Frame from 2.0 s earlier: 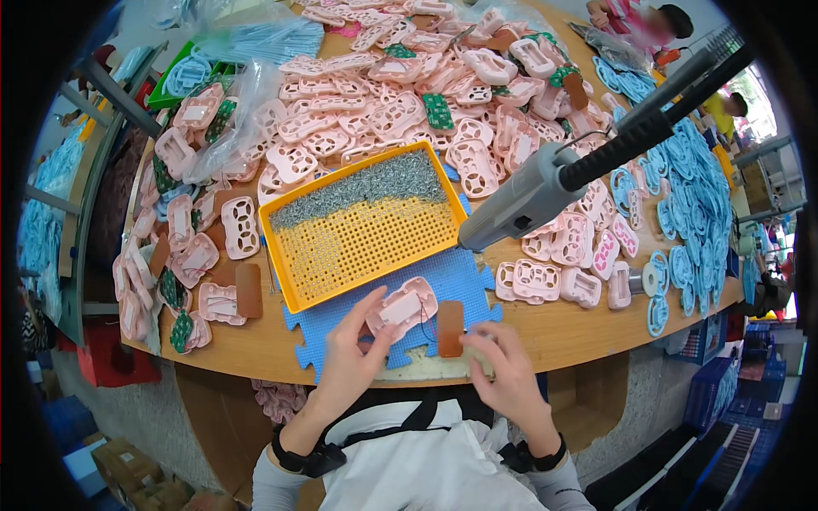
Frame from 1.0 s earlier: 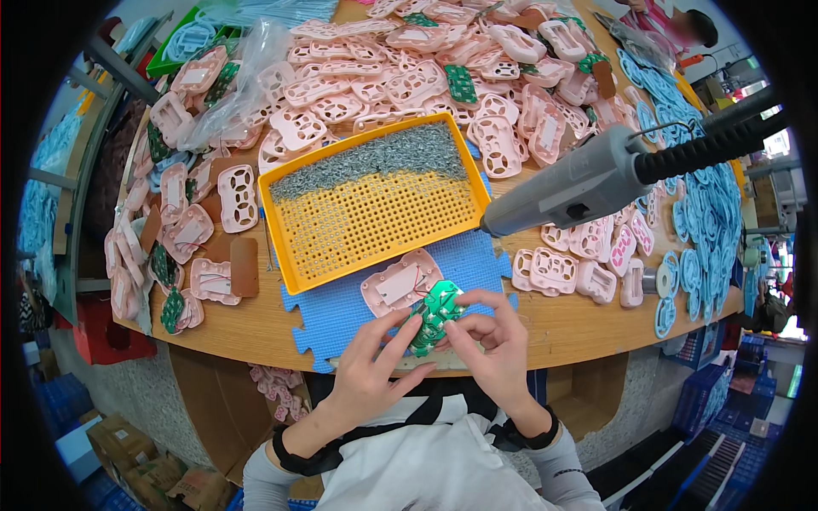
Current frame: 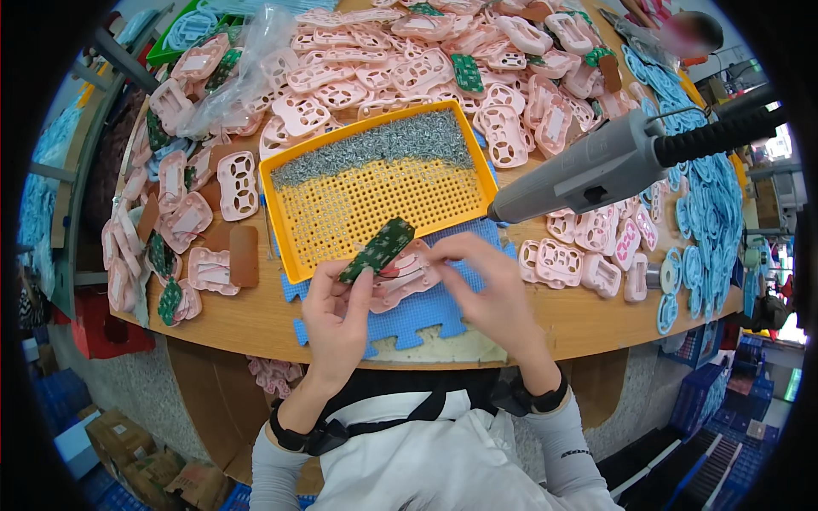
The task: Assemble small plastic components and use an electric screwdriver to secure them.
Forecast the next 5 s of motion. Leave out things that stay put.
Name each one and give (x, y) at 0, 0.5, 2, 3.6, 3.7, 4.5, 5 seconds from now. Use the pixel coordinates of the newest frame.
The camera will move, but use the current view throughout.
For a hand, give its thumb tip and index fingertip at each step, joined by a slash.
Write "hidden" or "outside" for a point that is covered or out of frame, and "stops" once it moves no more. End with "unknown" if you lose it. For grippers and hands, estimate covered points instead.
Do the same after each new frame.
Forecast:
pink controller back shell: (403, 277) (407, 286) (428, 277) (395, 269) stops
green and brown circuit board: (377, 250) (407, 263) (430, 264) (408, 305) stops
left hand: (367, 276)/(363, 265) (397, 284)/(393, 268) (419, 278)/(418, 261) (374, 317)/(384, 298) (374, 317)/(385, 298) (372, 311)/(383, 292) (378, 312)/(386, 294)
right hand: (444, 265)/(441, 247) (439, 285)/(438, 272) (465, 284)/(444, 276) (442, 315)/(424, 291) (441, 315)/(423, 291) (422, 281)/(426, 260) (420, 284)/(428, 260)

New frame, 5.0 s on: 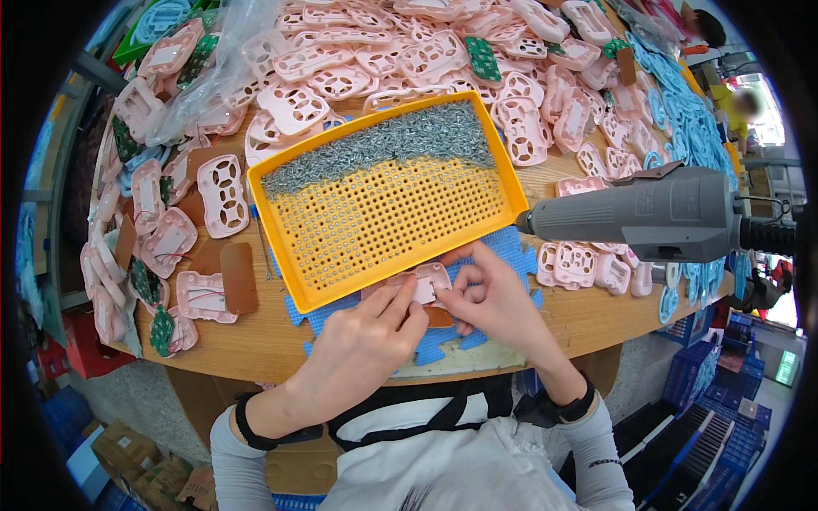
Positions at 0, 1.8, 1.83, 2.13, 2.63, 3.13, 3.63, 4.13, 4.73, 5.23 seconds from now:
green and brown circuit board: (433, 317) (433, 310) (433, 311) (427, 324) (419, 302) (416, 304) (418, 298) (422, 298) (421, 288) (421, 288)
gray electric screwdriver: (642, 215) (642, 215) (642, 215) (642, 215) (642, 215) (642, 215) (642, 215) (642, 215) (642, 215) (623, 232)
left hand: (395, 329)/(404, 310) (389, 323)/(418, 293) (388, 324)/(418, 294) (397, 329)/(413, 309) (393, 315)/(397, 289) (390, 315)/(391, 292) (413, 335)/(429, 304) (411, 336)/(427, 307) (408, 342)/(424, 309) (416, 339)/(432, 310)
right hand: (439, 295)/(444, 267) (434, 322)/(433, 311) (435, 322)/(434, 311) (436, 322)/(441, 315) (440, 323)/(427, 305) (448, 330)/(437, 315) (447, 326)/(441, 310) (446, 322)/(454, 297) (461, 325)/(473, 293) (713, 323)/(614, 149)

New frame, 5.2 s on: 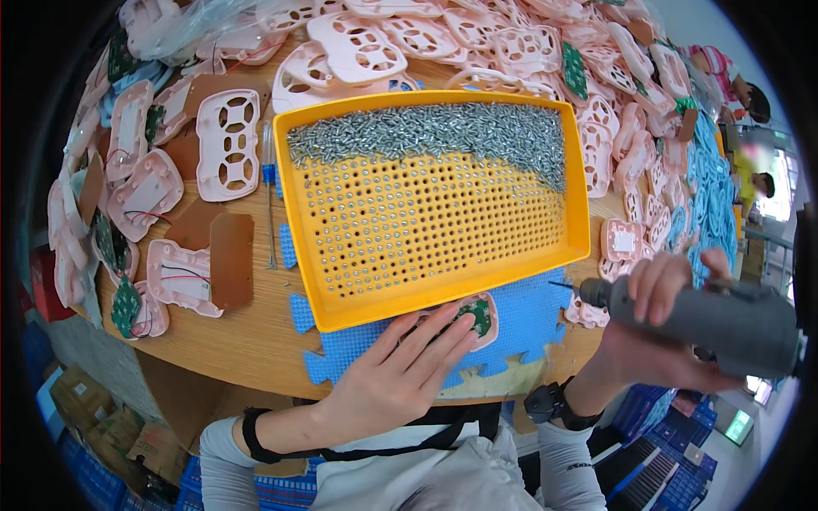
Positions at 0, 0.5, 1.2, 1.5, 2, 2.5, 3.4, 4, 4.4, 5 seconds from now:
gray electric screwdriver: (697, 319) (543, 386) (434, 388) (502, 398) (595, 409) (590, 396) (409, 332) (405, 336) (585, 400) (560, 385)
left hand: (436, 360)/(462, 334) (439, 381)/(465, 335) (442, 388)/(460, 338) (446, 385)/(467, 336) (441, 371)/(461, 338) (442, 369)/(462, 338) (442, 386)/(466, 334) (448, 387)/(465, 337) (447, 372)/(462, 341) (442, 370)/(460, 340)
right hand: (730, 408)/(714, 241) (554, 495)/(596, 397) (427, 436)/(444, 397) (524, 477)/(556, 430) (631, 497)/(638, 410) (600, 433)/(622, 405) (451, 461)/(473, 388) (459, 433)/(448, 362) (653, 505)/(696, 429) (581, 430)/(606, 391)

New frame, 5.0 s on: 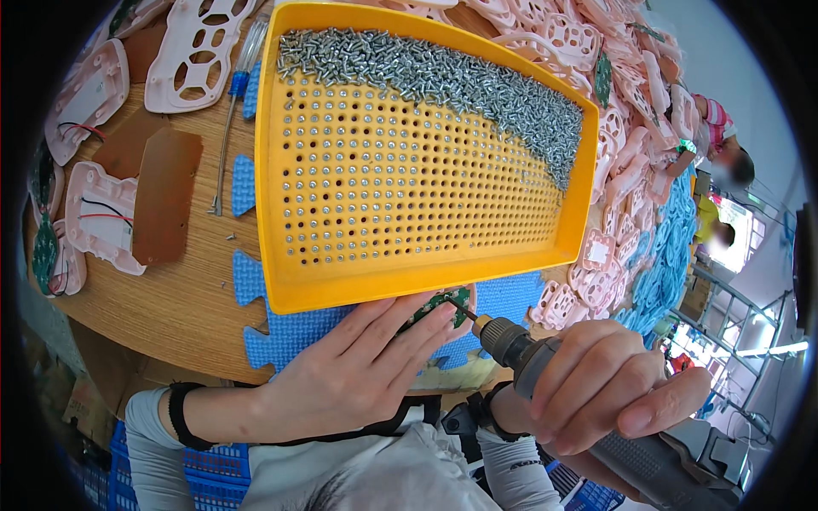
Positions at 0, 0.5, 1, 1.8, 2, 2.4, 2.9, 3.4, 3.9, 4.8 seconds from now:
gray electric screwdriver: (598, 411) (614, 427) (569, 384) (586, 411) (629, 449) (503, 485) (463, 479) (440, 492) (658, 447) (687, 295)
left hand: (403, 359)/(427, 329) (408, 361)/(426, 329) (408, 376)/(434, 325) (406, 379)/(432, 329) (401, 370)/(423, 328) (382, 354)/(401, 306) (385, 352)/(402, 310) (378, 355)/(395, 308) (425, 436)/(456, 372) (582, 477)/(653, 414)
right hand: (601, 454)/(634, 417) (649, 507)/(653, 481) outside/(675, 400) outside/(730, 382) outside/(717, 479) outside outside outside (663, 460)/(664, 344) (643, 86)/(631, 78)

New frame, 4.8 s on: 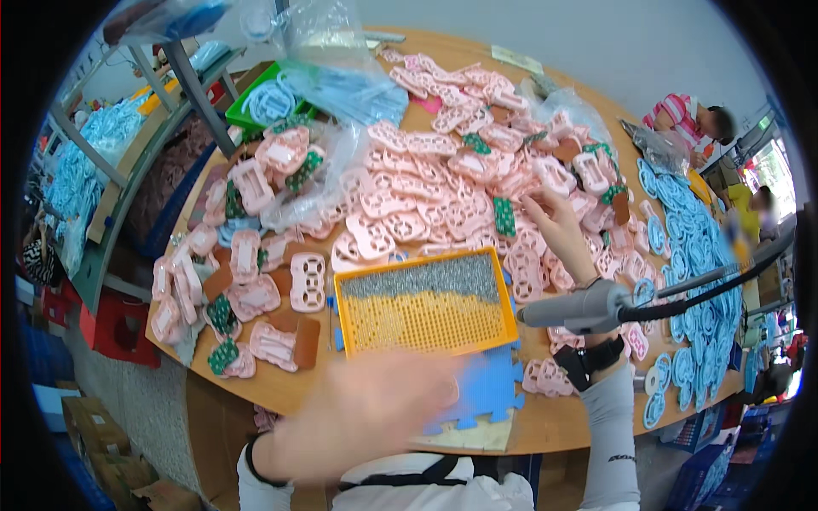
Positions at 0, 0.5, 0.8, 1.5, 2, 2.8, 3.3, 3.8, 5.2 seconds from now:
pink controller front cover with holes: hidden (372, 242) (375, 241) (337, 258) (378, 326) (461, 434) (454, 424) (441, 420) (439, 409)
bright pink button pad: (431, 103) (431, 103) (431, 103) (434, 98) (605, 285) (464, 435) (456, 424) (441, 419) (440, 405)
left hand: (442, 408)/(458, 370) (378, 267)/(367, 239) (363, 251)/(360, 239) (324, 259)/(317, 248) (356, 329)/(351, 311) (458, 437)/(441, 416) (448, 428)/(436, 399) (430, 425)/(420, 394) (414, 420)/(408, 393)
right hand: (524, 200)/(522, 197) (453, 130)/(451, 114) (431, 128)/(433, 112) (445, 106)/(446, 100) (621, 277)/(619, 273) (484, 422)/(459, 400) (473, 433)/(456, 401) (465, 423)/(461, 397) (466, 399)/(468, 378)

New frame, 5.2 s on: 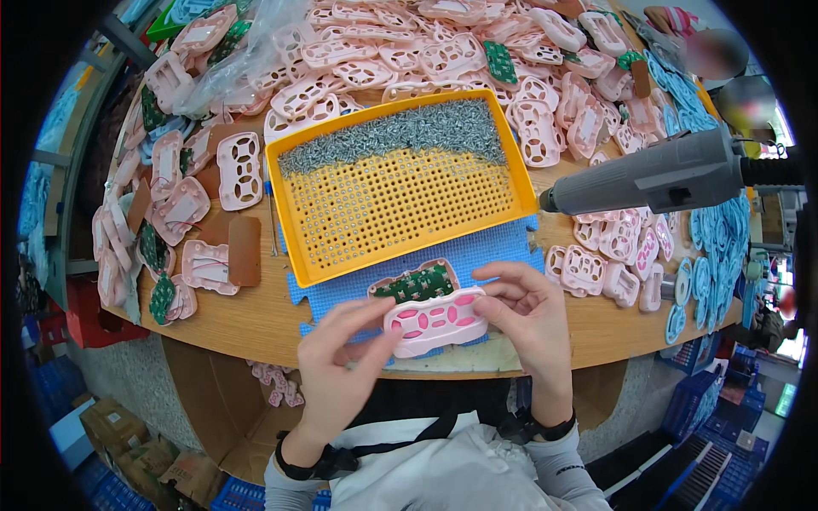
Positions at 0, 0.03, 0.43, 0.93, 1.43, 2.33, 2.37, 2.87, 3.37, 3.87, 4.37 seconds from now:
pink controller back shell: (414, 286) (414, 286) (414, 286) (426, 317) (426, 318) (424, 323) (424, 323) (423, 324) (429, 330) (424, 314) (446, 294)
pink controller front cover with holes: (436, 321) (435, 323) (416, 300) (421, 295) (421, 296) (419, 300) (419, 300) (419, 302) (426, 319) (429, 336) hidden
bright pink button pad: (436, 316) (435, 318) (414, 295) (420, 289) (420, 290) (419, 294) (419, 295) (419, 299) hidden hidden hidden
left hand: (401, 341)/(389, 301) (403, 342)/(388, 298) (409, 337)/(358, 271) (413, 335)/(371, 269) (409, 336)/(383, 281) (408, 345)/(389, 278) (408, 344)/(390, 277) (408, 339)/(397, 285) (401, 353)/(410, 322) (402, 350)/(416, 338) (448, 335)/(478, 304)
right hand: (472, 303)/(472, 272) (472, 303)/(471, 272) (444, 278)/(444, 258) (450, 270)/(453, 253) (457, 300)/(454, 252) (455, 320)/(444, 258) (455, 320)/(444, 258) (455, 315)/(445, 268) (467, 324)/(448, 296) (463, 338)/(453, 325) (663, 195)/(645, 119)

